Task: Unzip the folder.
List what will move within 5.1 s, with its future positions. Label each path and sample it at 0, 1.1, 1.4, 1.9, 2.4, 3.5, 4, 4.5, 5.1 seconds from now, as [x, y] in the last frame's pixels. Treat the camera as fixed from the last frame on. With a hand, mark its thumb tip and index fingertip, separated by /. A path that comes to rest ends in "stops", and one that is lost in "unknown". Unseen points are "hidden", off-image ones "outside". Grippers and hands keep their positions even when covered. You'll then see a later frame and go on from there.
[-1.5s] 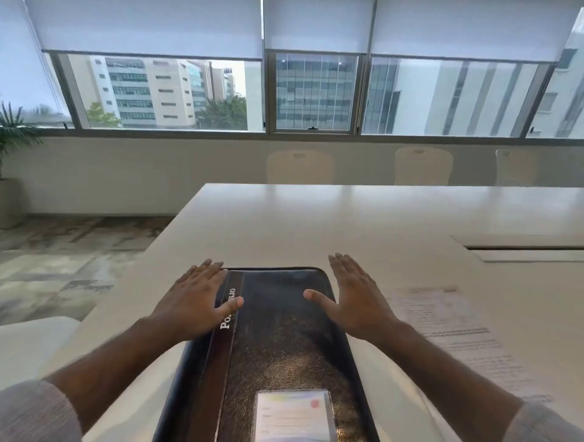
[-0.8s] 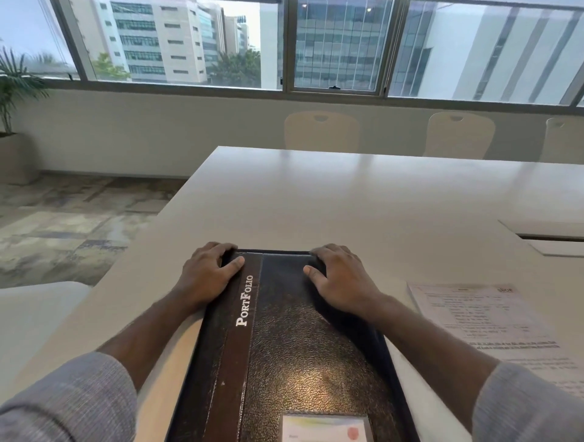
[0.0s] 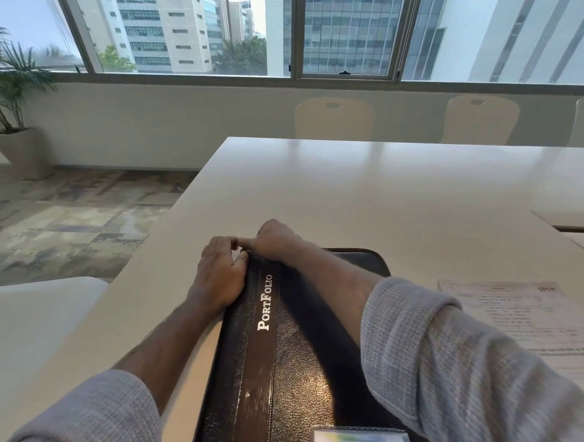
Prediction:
black leather portfolio folder: [306, 351] [306, 353] [307, 353] [312, 354] [312, 350] [317, 348] stops
left hand: [243, 252]/[241, 241] [252, 246]/[238, 235] [249, 247]/[253, 244] [246, 246]/[249, 251] [246, 246]/[248, 251] [246, 247]/[248, 251] [259, 245]/[252, 248] [266, 251]/[250, 252] [266, 251]/[249, 251]
right hand: [234, 242]/[258, 249] [253, 240]/[256, 244] [257, 241]/[258, 240] [272, 244]/[272, 245] [312, 245]/[314, 246] [376, 253]/[386, 252] [388, 263]/[379, 263] [393, 269]/[389, 271] [408, 307]/[403, 308]

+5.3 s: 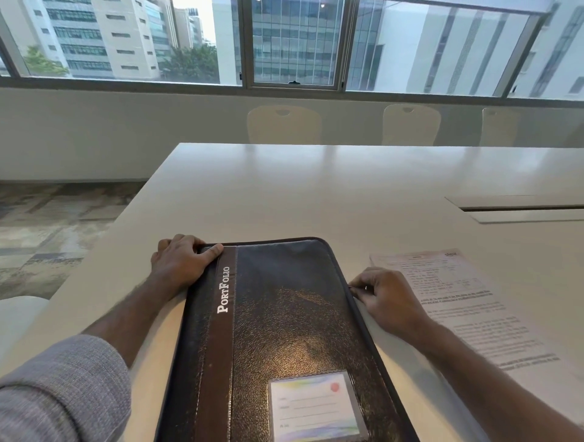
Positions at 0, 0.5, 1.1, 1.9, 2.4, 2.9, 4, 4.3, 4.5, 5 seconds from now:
black leather portfolio folder: [269, 321] [271, 319] [270, 320] [276, 339] [280, 339] [284, 336] [286, 354] [286, 356] [285, 350] [280, 342]
left hand: [221, 243]/[204, 247] [221, 244]/[204, 247] [219, 244]/[202, 244] outside/[285, 370] outside/[281, 359] outside/[281, 346] outside outside outside outside
right hand: [351, 290]/[345, 290] [369, 330]/[361, 329] [391, 369]/[379, 374] [391, 375]/[385, 382] [418, 431]/outside outside outside outside outside [298, 415]/[301, 345]

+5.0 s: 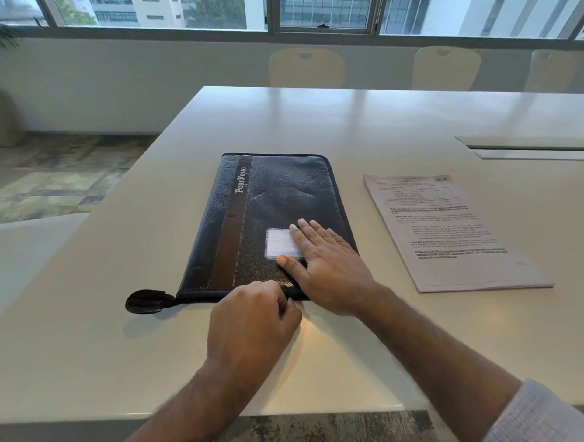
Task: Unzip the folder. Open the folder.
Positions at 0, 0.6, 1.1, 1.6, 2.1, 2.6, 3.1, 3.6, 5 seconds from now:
black leather portfolio folder: [274, 213] [274, 212] [272, 213] [272, 213] [273, 214] [270, 215] [271, 215] [271, 216] [204, 228]
left hand: [295, 298]/[284, 312] [238, 304]/[228, 319] [188, 318]/[179, 330] [168, 318]/[157, 332] [183, 299]/[163, 290] [340, 296]/[306, 242] [349, 284]/[314, 232] [258, 172]/[257, 174] [97, 272]/[123, 294]
right hand: [282, 254]/[291, 221] [284, 254]/[293, 219] [283, 255]/[292, 220] [283, 255]/[292, 220] [283, 255]/[292, 220] [320, 245]/[327, 229] [340, 244]/[348, 232] [322, 167]/[313, 185] [299, 242]/[319, 214]

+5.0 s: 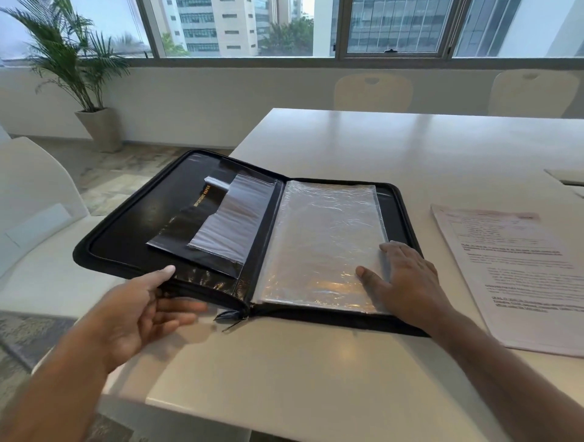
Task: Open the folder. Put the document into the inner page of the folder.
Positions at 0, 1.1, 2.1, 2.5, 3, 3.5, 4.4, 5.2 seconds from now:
printed white paper document: [520, 269] [520, 269] [520, 269] [532, 275] [543, 275] [539, 263] [459, 196] [379, 123]
left hand: [176, 270]/[193, 294] [275, 261]/[251, 234] [482, 266]/[457, 250] [519, 265]/[491, 264] [520, 258]/[511, 259] [498, 260]/[507, 251] [406, 188]/[430, 176] [372, 158]/[367, 130]
right hand: [358, 267]/[380, 241] [363, 270]/[384, 244] [564, 267]/[581, 257] [558, 273]/[577, 269] [562, 274]/[579, 271] [560, 271]/outside [490, 188]/[521, 165] [366, 118]/[363, 134]

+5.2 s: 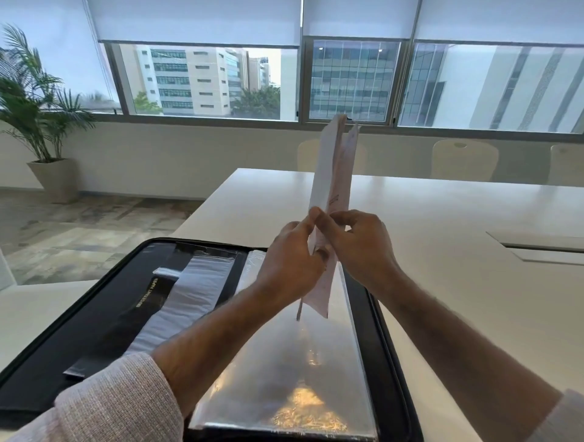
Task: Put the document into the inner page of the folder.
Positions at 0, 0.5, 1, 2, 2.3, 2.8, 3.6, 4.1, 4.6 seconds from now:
printed white paper document: [330, 210] [336, 212] [355, 208] [360, 177] [332, 180] [315, 206] [357, 197] [353, 215] [339, 210]
left hand: [327, 239]/[321, 210] [285, 238]/[285, 227] [277, 263]/[273, 259] [284, 248]/[283, 250] [280, 244]/[283, 242] [279, 235]/[284, 234] [294, 260]/[293, 262] [293, 251]/[291, 251] [292, 251]/[291, 250]
right hand: [317, 205]/[316, 215] [344, 205]/[341, 221] [362, 209]/[359, 225] [355, 195]/[348, 199] [334, 192]/[328, 197] [331, 202]/[329, 210] [363, 207]/[356, 211] [357, 227]/[350, 231] [350, 216]/[343, 220]

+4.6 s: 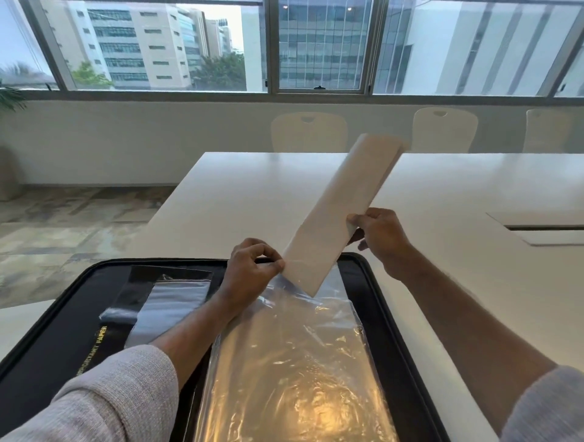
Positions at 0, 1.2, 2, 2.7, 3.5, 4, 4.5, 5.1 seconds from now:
printed white paper document: [340, 214] [315, 193] [315, 194] [293, 210] [294, 253] [294, 254] [293, 255] [291, 265]
left hand: [282, 263]/[281, 263] [267, 263]/[280, 266] [289, 253]/[293, 259] [305, 183]/[302, 198] [294, 250]/[286, 261] [333, 253]/[331, 259] [341, 259]/[338, 261] [273, 262]/[268, 266]
right hand: [352, 217]/[344, 223] [334, 186]/[331, 196] [333, 187]/[331, 199] [297, 186]/[303, 214] [337, 250]/[332, 242] [336, 249]/[328, 251] [337, 252]/[328, 251] [330, 248]/[328, 252]

